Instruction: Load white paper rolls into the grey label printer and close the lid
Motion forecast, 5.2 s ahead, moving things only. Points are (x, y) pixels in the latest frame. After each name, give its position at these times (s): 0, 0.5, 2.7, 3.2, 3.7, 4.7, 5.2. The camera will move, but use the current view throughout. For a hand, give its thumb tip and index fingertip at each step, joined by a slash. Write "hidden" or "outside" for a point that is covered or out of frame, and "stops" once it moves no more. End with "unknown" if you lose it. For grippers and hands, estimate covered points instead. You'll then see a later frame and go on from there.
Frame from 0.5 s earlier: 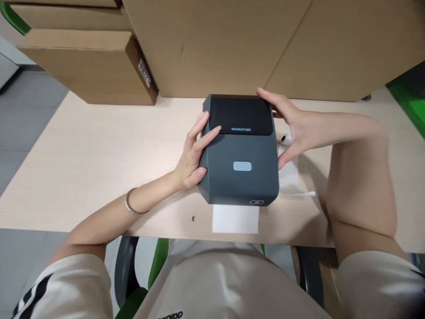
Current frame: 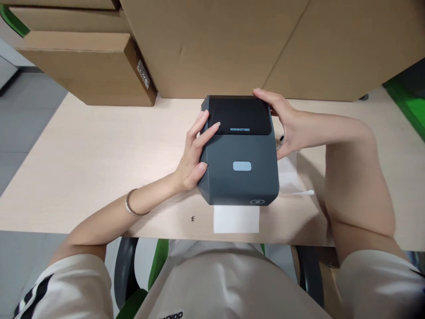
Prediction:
grey label printer lid: (240, 151) (286, 54) (245, 45) stops
wide white label roll: (232, 136) (232, 136) (269, 125) (273, 126) stops
small white paper roll: (283, 140) (283, 140) (283, 140) (293, 136) hidden (220, 143) (223, 141)
left hand: (202, 172)/(216, 121) (198, 142)/(194, 112) (207, 148)/(203, 116) (206, 149)/(202, 116) (208, 148)/(203, 116) (208, 148)/(204, 116) (212, 151)/(204, 117)
right hand: (265, 164)/(250, 90) (280, 94)/(268, 76) (262, 134)/(262, 117) (287, 133)/(289, 136) unknown

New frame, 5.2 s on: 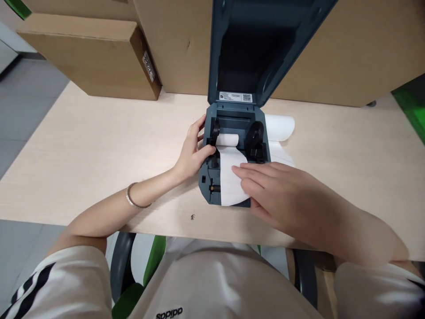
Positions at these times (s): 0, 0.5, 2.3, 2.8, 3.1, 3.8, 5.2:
grey label printer lid: (258, 44) (258, 44) (299, 75) (244, 151) (263, 129) (290, 28) (260, 34)
left hand: (215, 149)/(209, 114) (216, 147)/(209, 113) (187, 122)/(205, 118) (192, 124)/(207, 117) unknown
right hand: (253, 193)/(241, 190) (264, 174)/(274, 181) (368, 38)/(299, 76) (253, 153)/(252, 128) (305, 101)/(280, 72) (293, 80)/(302, 81) (234, 146)/(229, 146)

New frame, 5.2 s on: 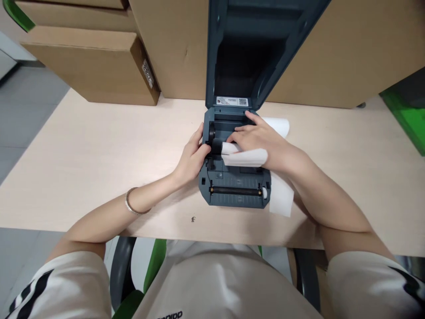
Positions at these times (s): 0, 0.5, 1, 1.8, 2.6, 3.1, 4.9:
grey label printer lid: (252, 46) (252, 46) (252, 46) (252, 46) (252, 46) (252, 46) (244, 151)
wide white label roll: (277, 127) (277, 127) (277, 127) (329, 139) (232, 135) stops
small white paper roll: (230, 148) (324, 121) (296, 136) hidden (302, 136) stops
left hand: (209, 147)/(217, 123) (209, 147)/(214, 121) (206, 147)/(211, 120) (207, 146)/(211, 119) (208, 147)/(215, 121) (209, 147)/(210, 121) (199, 130)/(209, 132)
right hand: (231, 148)/(228, 149) (310, 136)/(299, 118) (292, 134)/(289, 132) (314, 155)/(315, 120) (233, 144)/(228, 123) (240, 202)/(219, 183) (269, 159)/(296, 149)

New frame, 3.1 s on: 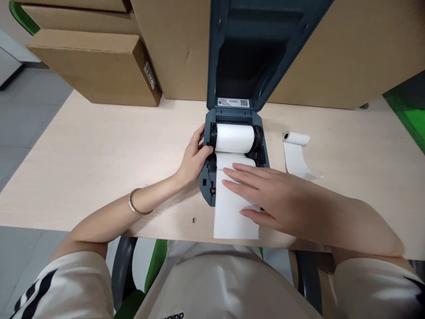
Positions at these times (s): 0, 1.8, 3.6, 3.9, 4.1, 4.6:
grey label printer lid: (254, 47) (245, 152) (244, 152) (272, 114) (284, 48) (256, 46)
left hand: (210, 148)/(212, 122) (201, 131)/(210, 133) unknown
right hand: (242, 203)/(220, 184) (270, 160)/(298, 151) (272, 169)/(277, 163) (287, 134)/(294, 138) (295, 98)/(298, 119) (273, 109)/(276, 76)

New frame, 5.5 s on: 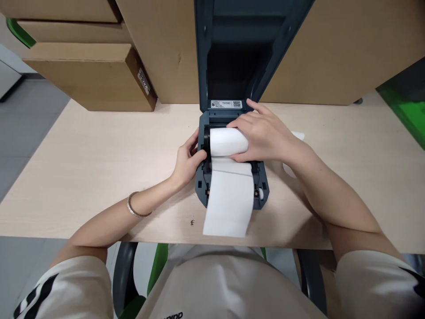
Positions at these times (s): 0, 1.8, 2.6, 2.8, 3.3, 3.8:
wide white label roll: (229, 142) (267, 126) stops
small white paper roll: (298, 136) (334, 142) (219, 141) (217, 146) (223, 146) (227, 143)
left hand: (205, 154)/(207, 127) (207, 152)/(210, 129) (209, 150)/(209, 127) (208, 152)/(209, 127) (210, 153)/(206, 126) (213, 150)/(205, 126)
right hand: (233, 151)/(225, 131) (337, 148)/(306, 137) (245, 144)/(219, 139) (233, 166)/(225, 158) (249, 193)/(234, 194) (240, 216)/(239, 211)

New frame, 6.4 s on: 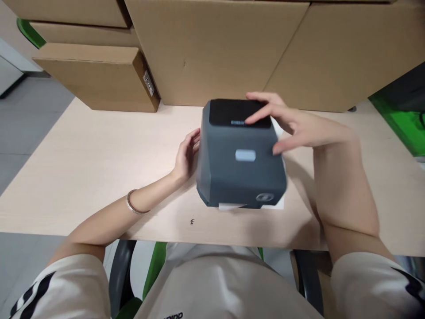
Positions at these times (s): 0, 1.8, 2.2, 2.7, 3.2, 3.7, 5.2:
grey label printer lid: (242, 151) (273, 94) (261, 53) (244, 60) stops
left hand: (191, 132)/(207, 130) (200, 135)/(205, 128) (212, 143)/(205, 127) (213, 149)/(207, 129) (212, 152)/(212, 130) (207, 150)/(213, 125) (206, 151)/(212, 124)
right hand: (260, 138)/(242, 122) (282, 119)/(293, 130) (285, 85)/(281, 105) (262, 112)/(254, 112) (231, 143)/(218, 138) (229, 147)/(229, 149) unknown

